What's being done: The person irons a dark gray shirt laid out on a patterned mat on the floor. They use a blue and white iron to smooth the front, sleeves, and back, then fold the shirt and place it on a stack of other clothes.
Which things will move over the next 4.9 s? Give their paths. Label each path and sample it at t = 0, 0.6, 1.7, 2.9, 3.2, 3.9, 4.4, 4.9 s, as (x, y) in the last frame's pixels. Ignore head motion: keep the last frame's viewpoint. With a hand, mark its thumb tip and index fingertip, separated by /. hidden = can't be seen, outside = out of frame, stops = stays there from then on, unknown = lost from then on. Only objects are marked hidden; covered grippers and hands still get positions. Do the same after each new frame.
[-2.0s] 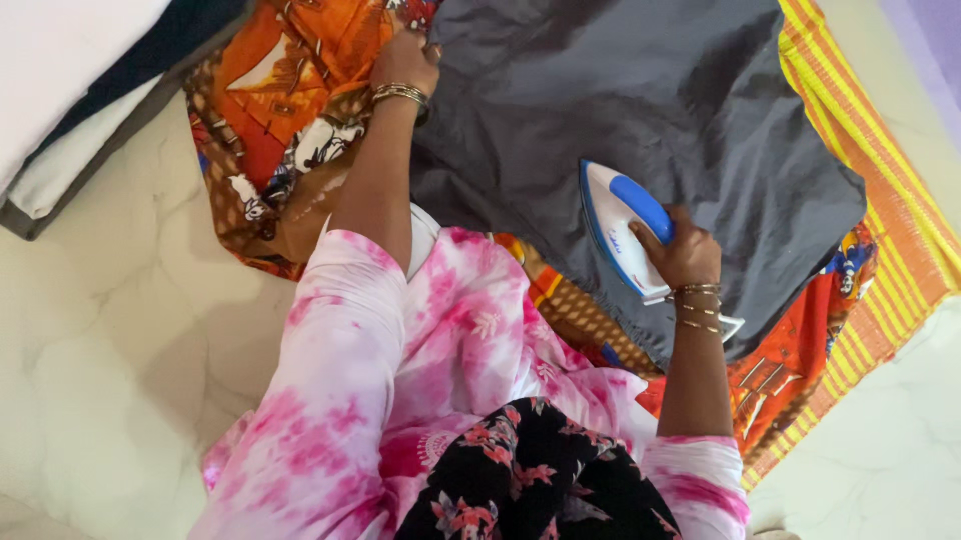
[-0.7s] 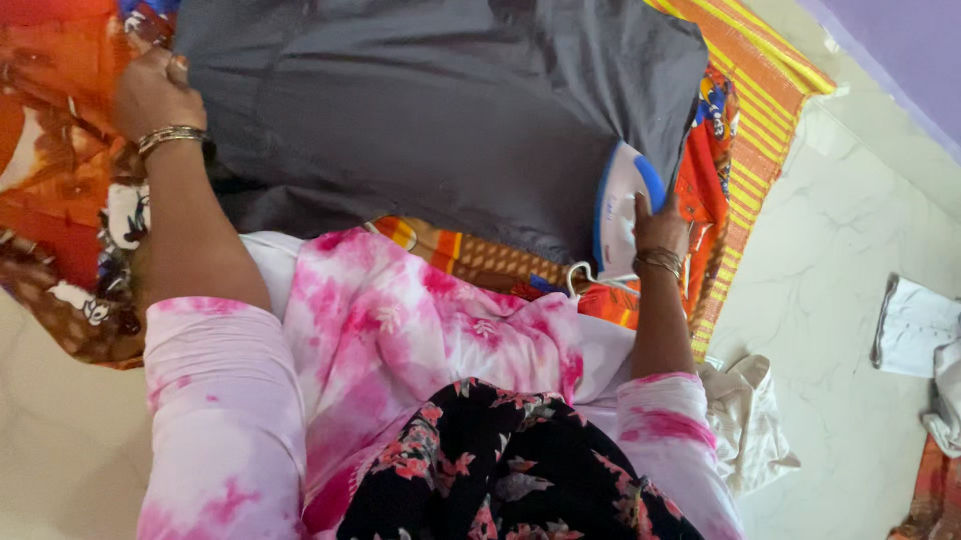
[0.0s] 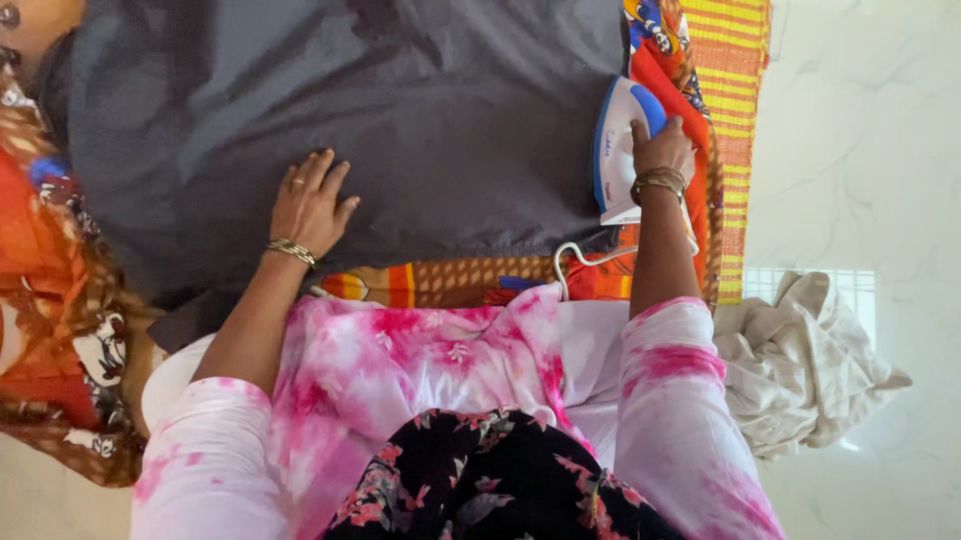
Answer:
blue and white iron: (628, 147) (648, 114) (567, 160) (685, 224) (683, 219) (683, 219) (683, 219) (674, 222)
dark gray shirt: (353, 127) (353, 127) (353, 127) (353, 127) (353, 127) (405, 96) (401, 141) (402, 138)
left hand: (352, 199)/(342, 163) (357, 201)/(347, 153) (353, 205)/(344, 159) (363, 210)/(336, 169) (368, 256)/(343, 192) (330, 216)/(327, 197) (350, 262)/(348, 264) (345, 260)/(347, 266)
right hand: (635, 124)/(669, 128) (657, 94)/(696, 98) (570, 144)/(605, 132) (686, 208)/(727, 204) (642, 185)/(675, 162) (620, 199)/(616, 197) (638, 216)/(646, 210) (680, 205)/(709, 200)

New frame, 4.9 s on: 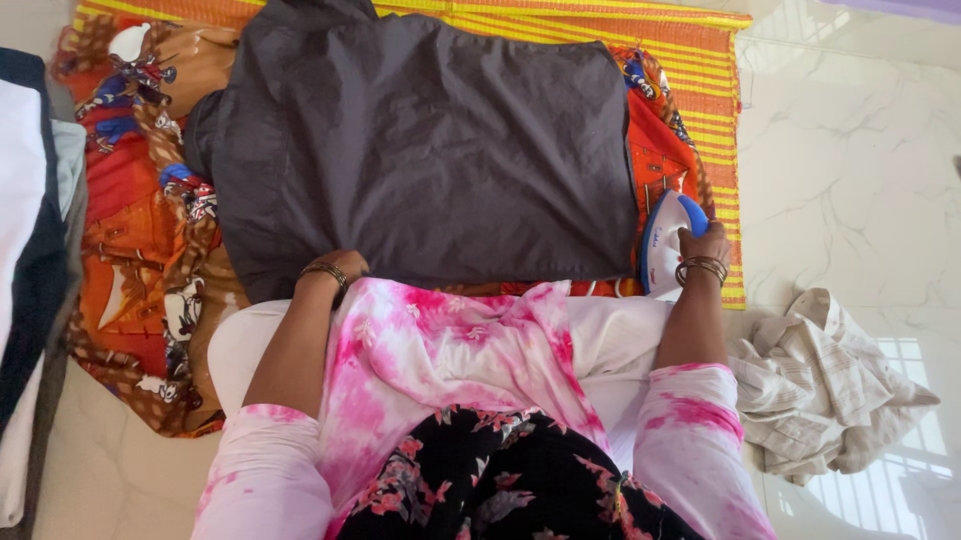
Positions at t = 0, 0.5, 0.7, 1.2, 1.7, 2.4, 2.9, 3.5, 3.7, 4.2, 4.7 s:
blue and white iron: (671, 243) (539, 225) (557, 206) (672, 186) (551, 187) (376, 212) (229, 249) (190, 194) (201, 150) (253, 97) (419, 86)
dark gray shirt: (417, 158) (428, 150) (433, 149) (430, 148) (415, 144) (356, 164) (364, 153) (363, 136) (359, 133) (362, 152) (362, 152)
left hand: (361, 273)/(363, 278) (357, 274)/(358, 278) (362, 280)/(359, 281) (362, 290)/(358, 289) (280, 215)/(274, 213) (181, 216)/(153, 191) (169, 223)/(150, 192) (168, 218)/(149, 189) (170, 220)/(150, 191) (249, 178)/(211, 151) (290, 200)/(236, 155)
right hand: (679, 230)/(708, 226) (542, 219)/(546, 186) (559, 199)/(564, 167) (679, 169)/(706, 152) (572, 172)/(584, 136) (417, 183)/(426, 147) (285, 221)/(267, 179) (240, 169)/(215, 129) (244, 122)/(220, 78) (287, 67)/(284, 21) (459, 48)/(473, 10)

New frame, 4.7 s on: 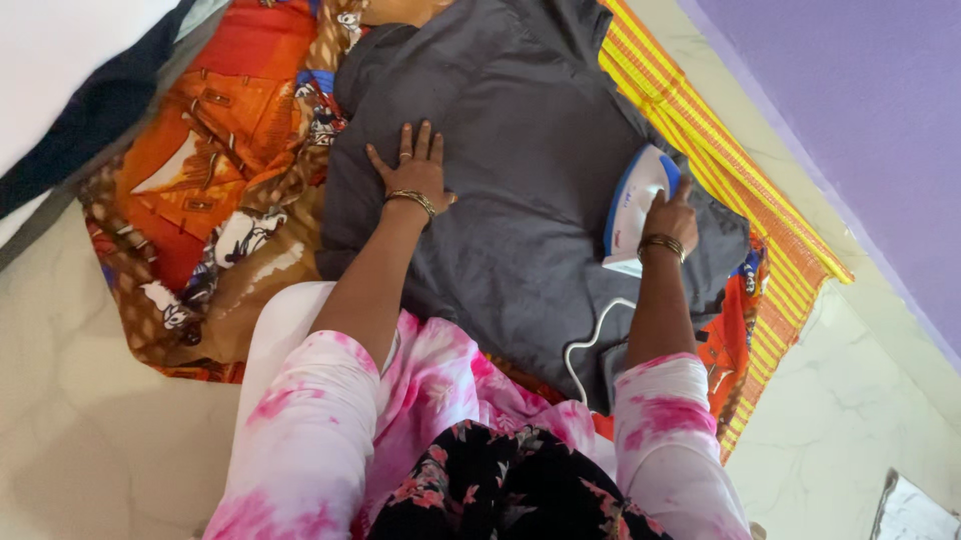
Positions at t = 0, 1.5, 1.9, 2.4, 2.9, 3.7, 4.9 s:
blue and white iron: (640, 207) (698, 322) (762, 298) (717, 333) (711, 354) (686, 337) (755, 449)
left hand: (453, 199)/(437, 133) (456, 191)/(440, 115) (460, 189)/(447, 108) (457, 187)/(441, 107) (451, 190)/(435, 114) (455, 187)/(440, 114) (457, 246)/(456, 173)
right hand: (659, 190)/(687, 174) (696, 319)/(718, 300) (759, 289)/(787, 281) (726, 324)/(757, 324) (696, 350)/(727, 335) (663, 332)/(686, 311) (679, 324)/(681, 325)

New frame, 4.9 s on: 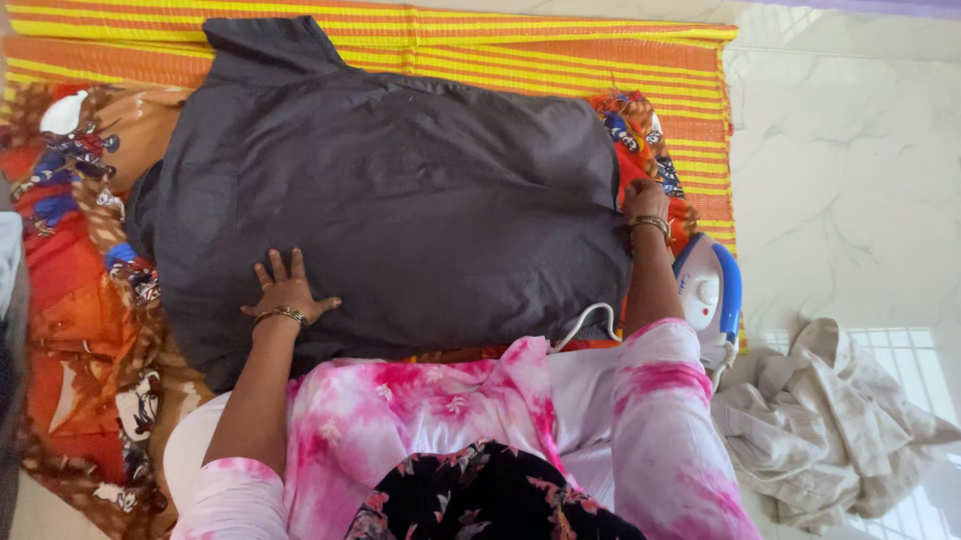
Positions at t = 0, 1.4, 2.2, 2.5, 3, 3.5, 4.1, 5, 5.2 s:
blue and white iron: (706, 293) (706, 293) (706, 293) (706, 293) (706, 293) (706, 293) (688, 288) (567, 254) (585, 242)
dark gray shirt: (390, 213) (382, 204) (404, 215) (405, 217) (407, 208) (408, 219) (411, 225) (415, 214) (412, 214)
left hand: (341, 304)/(295, 250) (358, 309)/(343, 286) (347, 337)/(346, 331) (341, 335)/(339, 331) (334, 309)/(332, 299) (336, 337)/(334, 333) (356, 332)/(334, 362) stops
right hand: (626, 187)/(634, 184) (557, 277)/(563, 270) (587, 314)/(596, 312) (582, 314)/(593, 312) (592, 270)/(604, 267) (624, 314)/(627, 317) (691, 257)/(707, 251) (554, 226)/(564, 189) (570, 221)/(579, 185)

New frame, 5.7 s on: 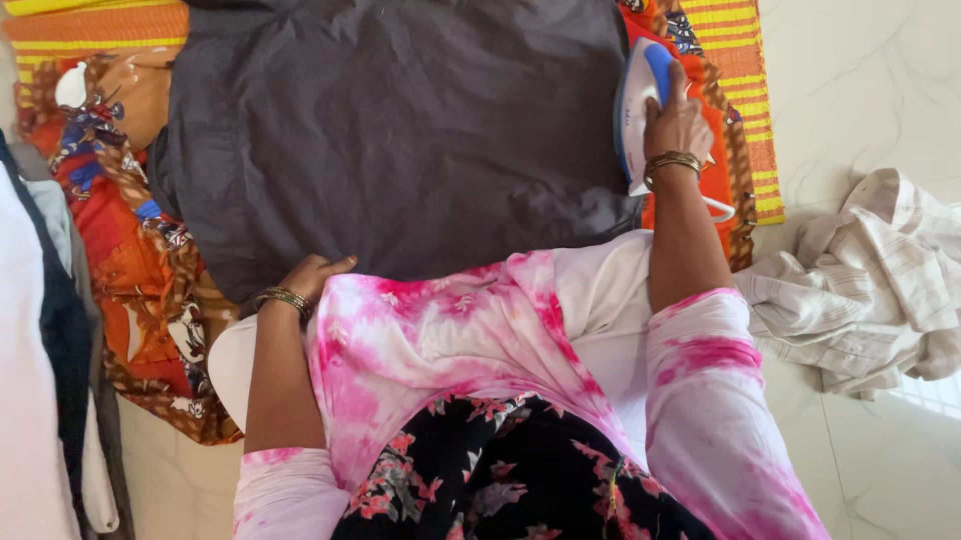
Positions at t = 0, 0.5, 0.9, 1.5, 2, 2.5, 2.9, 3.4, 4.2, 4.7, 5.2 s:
blue and white iron: (647, 112) (614, 120) (638, 127) (549, 159) (482, 185) (421, 244) (342, 260) (235, 293) (168, 163) (199, 137) (354, 73)
dark gray shirt: (393, 135) (390, 140) (387, 145) (385, 147) (366, 163) (332, 182) (318, 165) (321, 147) (342, 159) (349, 154) (351, 142)
left hand: (354, 260)/(342, 288) (355, 263)/(342, 291) (359, 265)/(342, 293) (356, 264)/(338, 290) (305, 252)/(304, 251) (187, 291)/(173, 291) (193, 280)/(151, 284) (183, 282)/(182, 279) (181, 290)/(188, 284) (184, 291)/(189, 285) (176, 275)/(175, 270)
right hand: (648, 105)/(676, 64) (622, 107)/(646, 66) (642, 118)/(670, 77) (565, 145)/(577, 101) (528, 168)/(523, 119) (470, 207)/(477, 177) (396, 215)/(400, 179) (296, 245)/(293, 211) (221, 107)/(198, 65) (254, 79)/(243, 35) (406, 20)/outside

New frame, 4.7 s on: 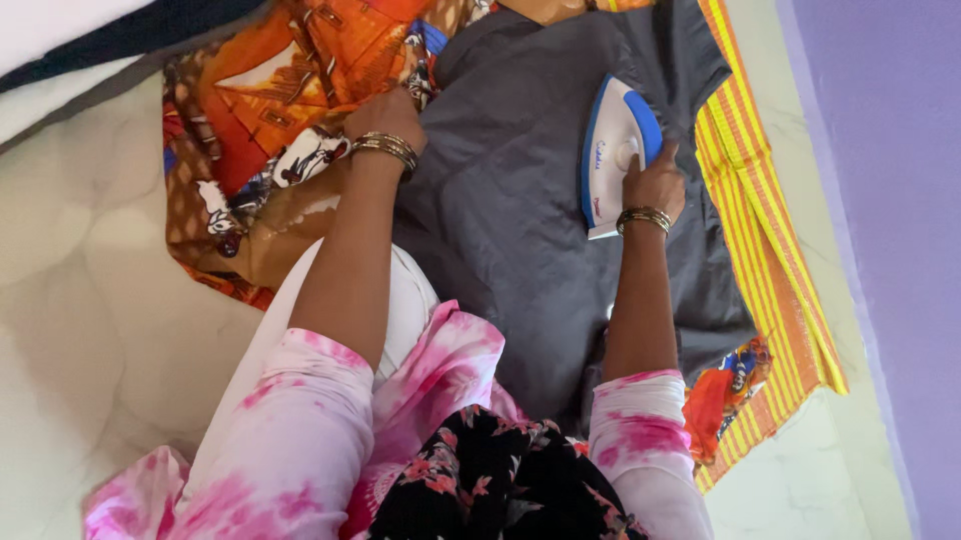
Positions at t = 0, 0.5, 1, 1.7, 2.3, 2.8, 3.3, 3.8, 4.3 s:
blue and white iron: (619, 154) (675, 250) (675, 255) (646, 286) (611, 287) (686, 426) (651, 299) (702, 385) (663, 454)
left hand: (405, 119)/(402, 115) (423, 110)/(421, 100) (498, 194)/(499, 161) (497, 191)/(497, 156) (495, 177)/(500, 147) (497, 177)/(499, 146) (500, 179)/(502, 149) (503, 183)/(504, 152) (506, 187)/(514, 151)
right hand: (637, 158)/(671, 147) (691, 254)/(720, 260) (688, 260)/(716, 268) (654, 291)/(675, 296) (618, 295)/(643, 298) (692, 425)/(713, 442) (663, 316)/(683, 309) (706, 394)/(731, 405) (660, 457)/(680, 467)

